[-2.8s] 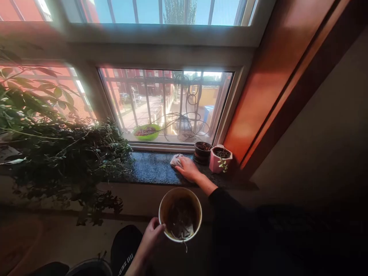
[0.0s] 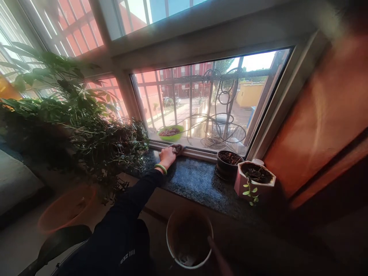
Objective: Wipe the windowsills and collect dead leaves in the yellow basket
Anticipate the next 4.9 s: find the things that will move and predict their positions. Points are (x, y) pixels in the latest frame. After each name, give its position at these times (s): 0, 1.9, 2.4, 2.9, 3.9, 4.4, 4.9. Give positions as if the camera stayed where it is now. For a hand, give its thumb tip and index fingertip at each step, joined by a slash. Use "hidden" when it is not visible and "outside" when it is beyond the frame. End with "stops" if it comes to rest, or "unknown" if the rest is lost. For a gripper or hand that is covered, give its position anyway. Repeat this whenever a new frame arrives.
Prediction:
white cleaning cloth: (177, 150) hidden (186, 230) (186, 231) hidden hidden (189, 229)
dark round flowerpot with saucer: (228, 166) (228, 166) (226, 163) (181, 153) (165, 151) stops
pink faceted pot with succulent: (254, 182) (254, 182) (254, 182) (254, 182) (253, 180) (221, 164) (182, 152)
left hand: (174, 155)/(173, 153) (218, 186)/(221, 178) (215, 177)/(214, 179) (176, 165)/(175, 168) (253, 200)/(235, 158) (231, 173)/(219, 154) (190, 153)/(180, 143)

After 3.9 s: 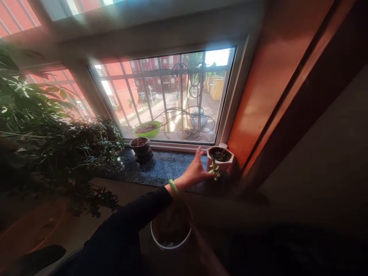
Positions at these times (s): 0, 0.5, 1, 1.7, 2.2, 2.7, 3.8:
yellow paper bowl: hidden hidden (171, 224) (169, 224) hidden hidden (185, 223)
white cleaning cloth: hidden hidden (173, 216) (172, 217) hidden hidden (185, 215)
pink faceted pot with succulent: (220, 162) (194, 153) (159, 147) stops
small pale pink bottle: (223, 146) (223, 146) (223, 146) (223, 146) (217, 146) (197, 156) (178, 149)
left hand: (218, 178)/(204, 145) (201, 158)/(191, 144) (166, 147)/(155, 139) (208, 163)/(203, 152) (212, 153)/(214, 145) (192, 157)/(196, 155) (172, 233)/(169, 223)

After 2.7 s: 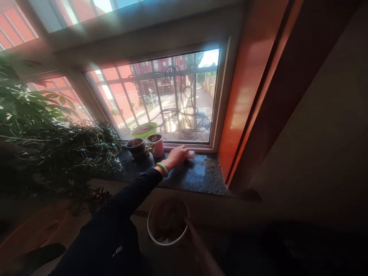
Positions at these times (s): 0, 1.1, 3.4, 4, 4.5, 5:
yellow paper bowl: hidden (180, 221) (187, 218) stops
white cleaning cloth: hidden (181, 213) (197, 178) (185, 176) (180, 176) (182, 175)
small pale pink bottle: (190, 155) (174, 148) stops
left hand: (186, 156)/(190, 154) (168, 231)/(166, 221) (169, 226)/(173, 205) (170, 225)/(174, 205) (168, 224)/(173, 205) (169, 224)/(173, 209)

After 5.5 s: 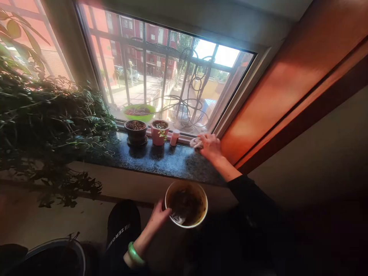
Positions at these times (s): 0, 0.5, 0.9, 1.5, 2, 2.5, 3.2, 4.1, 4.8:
white cleaning cloth: (197, 143) (206, 151) (201, 152) (203, 151) (208, 160) (208, 168) (204, 160) (201, 163) (188, 152)
left hand: (169, 209)/(170, 198) (171, 209)/(173, 196) (170, 209)/(172, 195) (169, 209)/(172, 195) (168, 209)/(170, 195) (171, 207)/(173, 195) (173, 202)/(169, 190) stops
right hand: (200, 147)/(200, 139) (204, 146)/(205, 146) (201, 150)/(204, 147) (205, 147)/(201, 145) (212, 155)/(211, 155) (212, 171)/(208, 165) (208, 157)/(208, 151) (202, 154)/(197, 151) (188, 144)/(183, 142)

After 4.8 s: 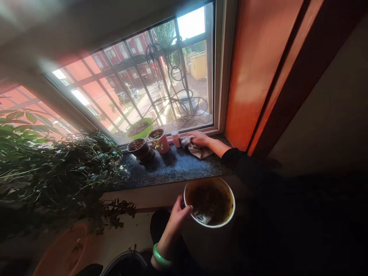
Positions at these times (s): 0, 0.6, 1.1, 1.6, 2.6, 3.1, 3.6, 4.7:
yellow paper bowl: (209, 202) (209, 201) (208, 202) (209, 202) (205, 202) (203, 205) (204, 202) (197, 203)
white cleaning cloth: (196, 148) (199, 150) (193, 148) (204, 146) (210, 148) (197, 191) (218, 157) (209, 149)
left hand: (193, 205)/(189, 192) (193, 205)/(189, 192) (192, 206)/(189, 193) (192, 206)/(190, 196) (190, 206)/(187, 195) (189, 207)/(185, 196) (189, 207)/(186, 198) (183, 210)/(181, 200)
right hand: (193, 140)/(187, 140) (195, 144)/(189, 145) (191, 141)/(184, 140) (194, 138)/(192, 140) (206, 154)/(208, 143) (200, 195)/(190, 189) (216, 159)/(220, 150) (208, 145)/(207, 140)

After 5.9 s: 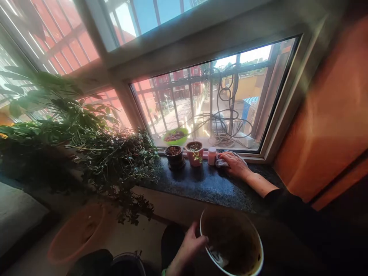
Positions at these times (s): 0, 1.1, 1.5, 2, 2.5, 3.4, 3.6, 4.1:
yellow paper bowl: (231, 242) (232, 241) (231, 239) (221, 235) (207, 231) (215, 234) (218, 240) (228, 240)
white cleaning cloth: (224, 161) (236, 161) (241, 171) (242, 186) (213, 178) (240, 183) (211, 210) (255, 177)
left hand: (210, 238)/(207, 223) (210, 236)/(208, 221) (212, 235)/(208, 221) (204, 237)/(200, 222) (191, 234)/(189, 221) (199, 237)/(196, 225) (202, 237)/(198, 223) (212, 241)/(206, 227)
right hand: (224, 165)/(218, 160) (239, 164)/(233, 159) (243, 172)/(237, 167) (244, 186)/(235, 178) (214, 175)/(207, 168) (238, 185)/(234, 177) (214, 214)/(204, 206) (252, 174)/(258, 168)

